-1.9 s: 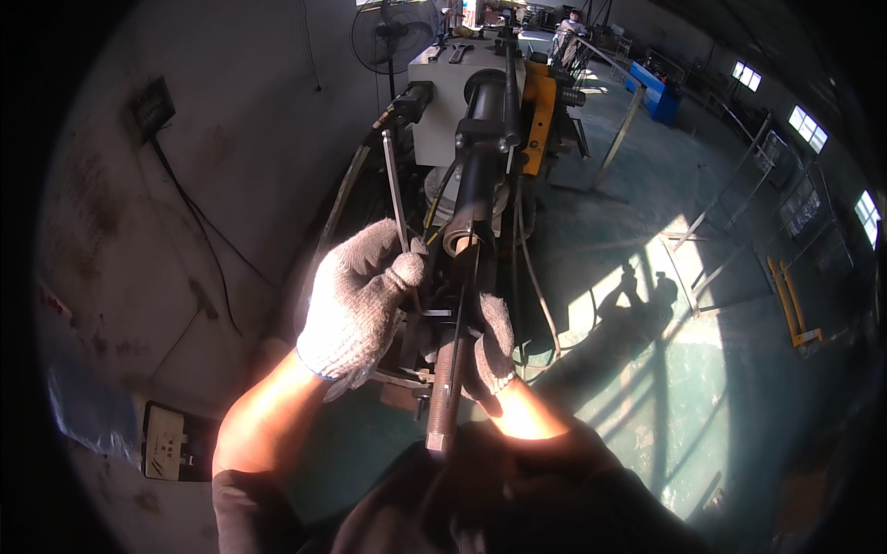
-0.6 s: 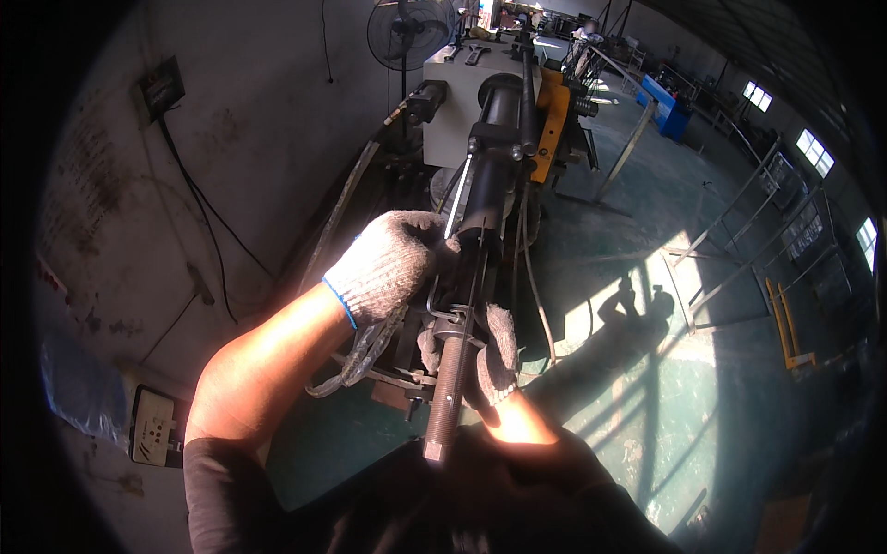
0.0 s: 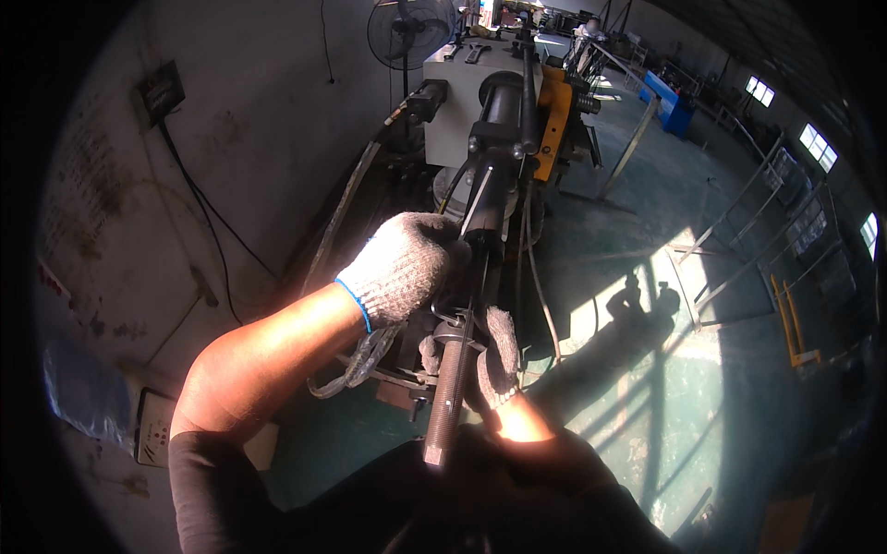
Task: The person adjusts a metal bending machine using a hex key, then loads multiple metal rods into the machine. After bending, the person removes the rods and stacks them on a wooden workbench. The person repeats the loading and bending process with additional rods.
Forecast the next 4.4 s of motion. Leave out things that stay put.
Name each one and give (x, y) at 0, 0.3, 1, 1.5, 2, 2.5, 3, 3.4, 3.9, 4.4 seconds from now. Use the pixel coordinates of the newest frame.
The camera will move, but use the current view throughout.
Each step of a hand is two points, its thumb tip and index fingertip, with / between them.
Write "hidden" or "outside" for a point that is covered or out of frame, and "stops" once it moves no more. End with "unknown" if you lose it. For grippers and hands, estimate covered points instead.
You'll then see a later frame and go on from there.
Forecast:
long silver hex key: (460, 229) (468, 230) (464, 171) (465, 219) (450, 312) (426, 382) (456, 350) (462, 337) (648, 171) (687, 180)
left hand: (464, 254)/(462, 258) (468, 249)/(466, 251) (476, 206)/(484, 193) (484, 280)/(482, 262) (488, 363)/(480, 342) (463, 404)/(459, 379) (494, 345)/(478, 310) (484, 323)/(472, 307) (671, 200)/(623, 195) (688, 188)/(680, 188)
right hand: (486, 301)/(440, 312) (493, 298)/(439, 311) (458, 291)/(432, 296) (449, 286)/(428, 280) (456, 289)/(441, 292) (477, 296)/(451, 297) (492, 284)/(449, 292) (456, 278)/(435, 272) (551, 333)/(540, 316) (652, 231)/(642, 227)

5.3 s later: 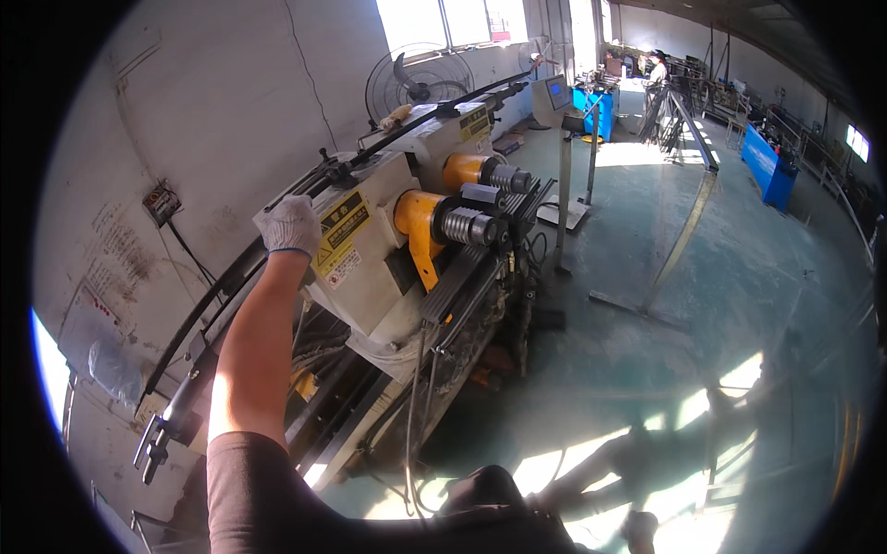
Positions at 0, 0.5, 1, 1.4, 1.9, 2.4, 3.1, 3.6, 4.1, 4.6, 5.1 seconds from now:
left hand: (305, 211)/(306, 211) (320, 200)/(320, 204) (319, 201)/(323, 195) (406, 375)/(402, 370) outside outside unknown
right hand: (625, 516)/(625, 520) (634, 380)/(633, 384) (610, 332)/(610, 335) (581, 336)/(585, 342) (524, 402)/(523, 399) (486, 533)/(482, 523) unknown

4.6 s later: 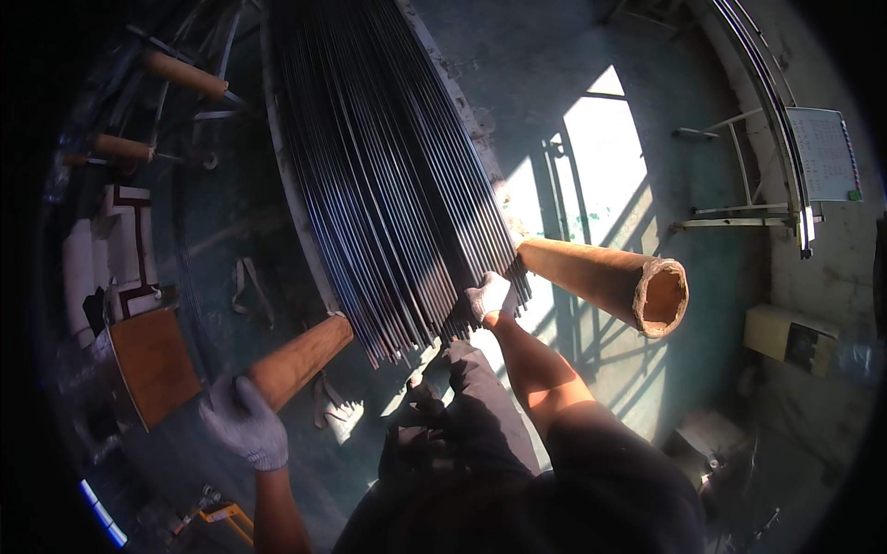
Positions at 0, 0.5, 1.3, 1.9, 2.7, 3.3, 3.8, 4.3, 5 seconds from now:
bundle of dark metal rods: hidden hidden (398, 125) (387, 175) (518, 491) outside outside outside outside
left hand: (235, 378)/(228, 377) (238, 380)/(233, 377) (256, 404)/(247, 399) (375, 441)/(373, 438) (540, 520)/(540, 525) outside outside outside outside
right hand: (467, 290)/(483, 286) (469, 284)/(479, 296) (471, 294)/(478, 296) (483, 402)/(505, 397) outside outside outside outside outside

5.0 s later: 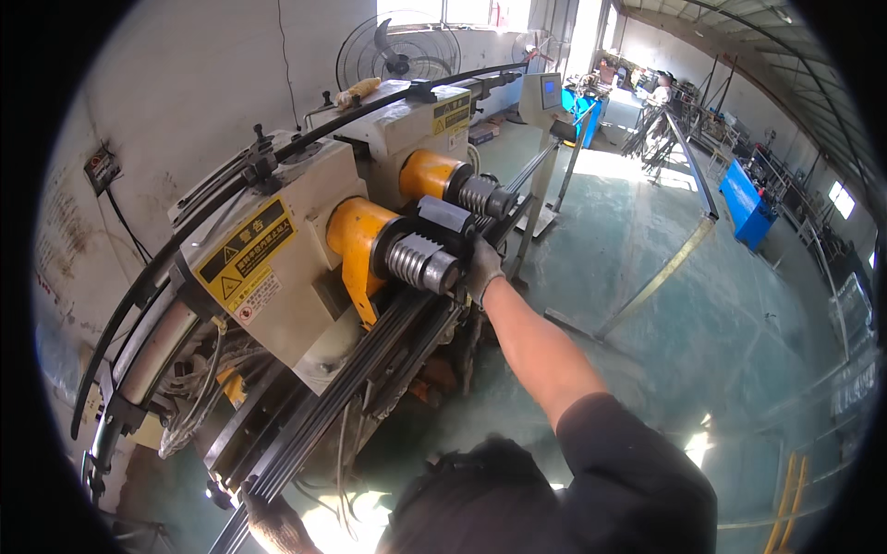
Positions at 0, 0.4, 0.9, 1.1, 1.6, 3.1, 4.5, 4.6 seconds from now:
bundle of dark metal rods: (427, 298) (450, 266) (440, 272) (441, 268) (436, 275) (413, 303) (497, 299) (496, 301)
left hand: (260, 486)/(242, 476) (276, 460)/(269, 454) (275, 434)/(280, 421) (294, 411)/(297, 398) (272, 439)/(271, 426) (227, 530)/(225, 519) (374, 512)/(362, 510) (381, 500)/(372, 499)
right hand: (472, 224)/(452, 229) (459, 234)/(449, 245) (435, 267)/(440, 266) (445, 249)/(438, 258) (450, 250)/(445, 260) (528, 357)/(532, 354) (492, 374)/(500, 373) (492, 372)/(499, 370)

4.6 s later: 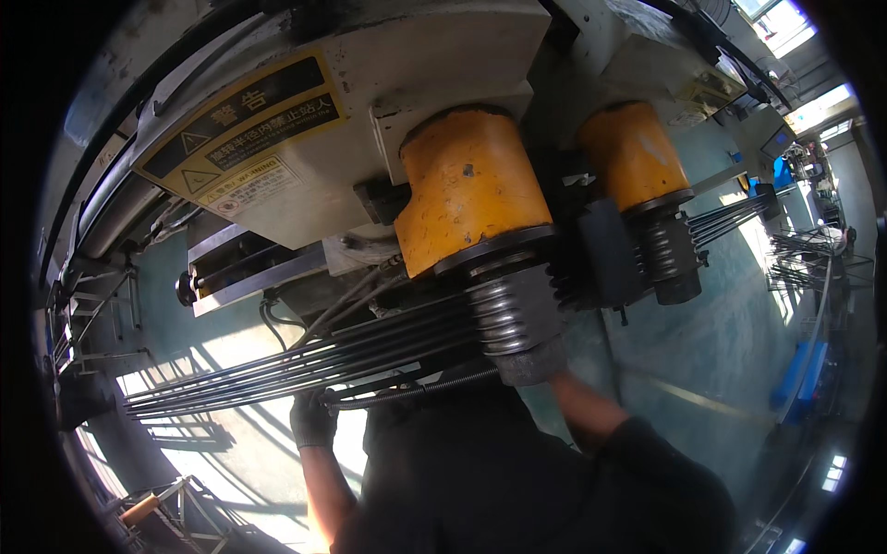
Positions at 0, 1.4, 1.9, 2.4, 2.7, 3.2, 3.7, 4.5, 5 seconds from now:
bundle of dark metal rods: (571, 296) (588, 278) (548, 273) (611, 321) (640, 348) (657, 369) (695, 421) (692, 391) (667, 361)
left hand: (318, 401)/(311, 395) (161, 363)/(148, 346) unknown
right hand: (510, 346)/(517, 346) (707, 218)/(723, 203) (791, 166)/(821, 170) unknown

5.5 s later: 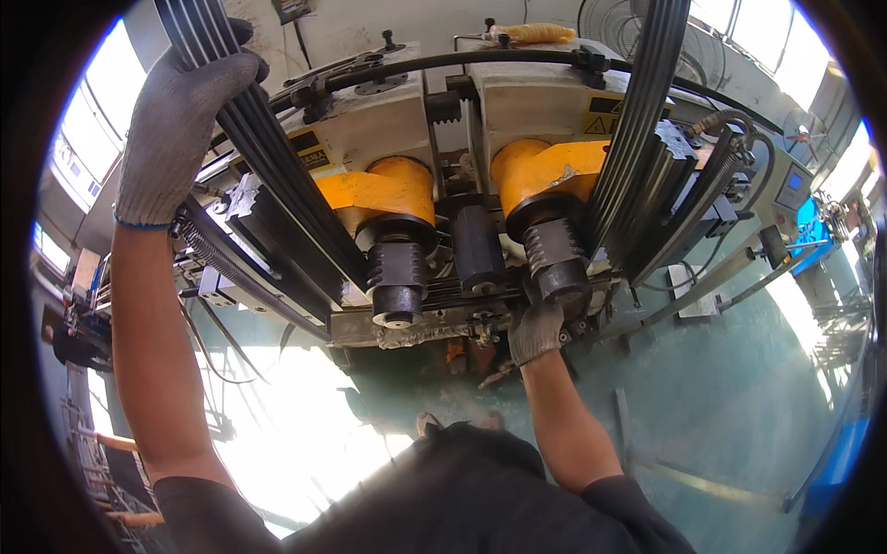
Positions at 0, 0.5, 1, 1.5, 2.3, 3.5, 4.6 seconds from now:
bundle of dark metal rods: (474, 295) (465, 306) (349, 485) (226, 546) outside hidden hidden
left hand: (242, 54)/(245, 49) (225, 62)/(226, 76) (103, 456)/(101, 431) outside unknown
right hand: (530, 281)/(530, 268) (518, 297)/(517, 284) (461, 390)/(452, 377) (231, 449)/(235, 441) (188, 549)/(184, 544) unknown

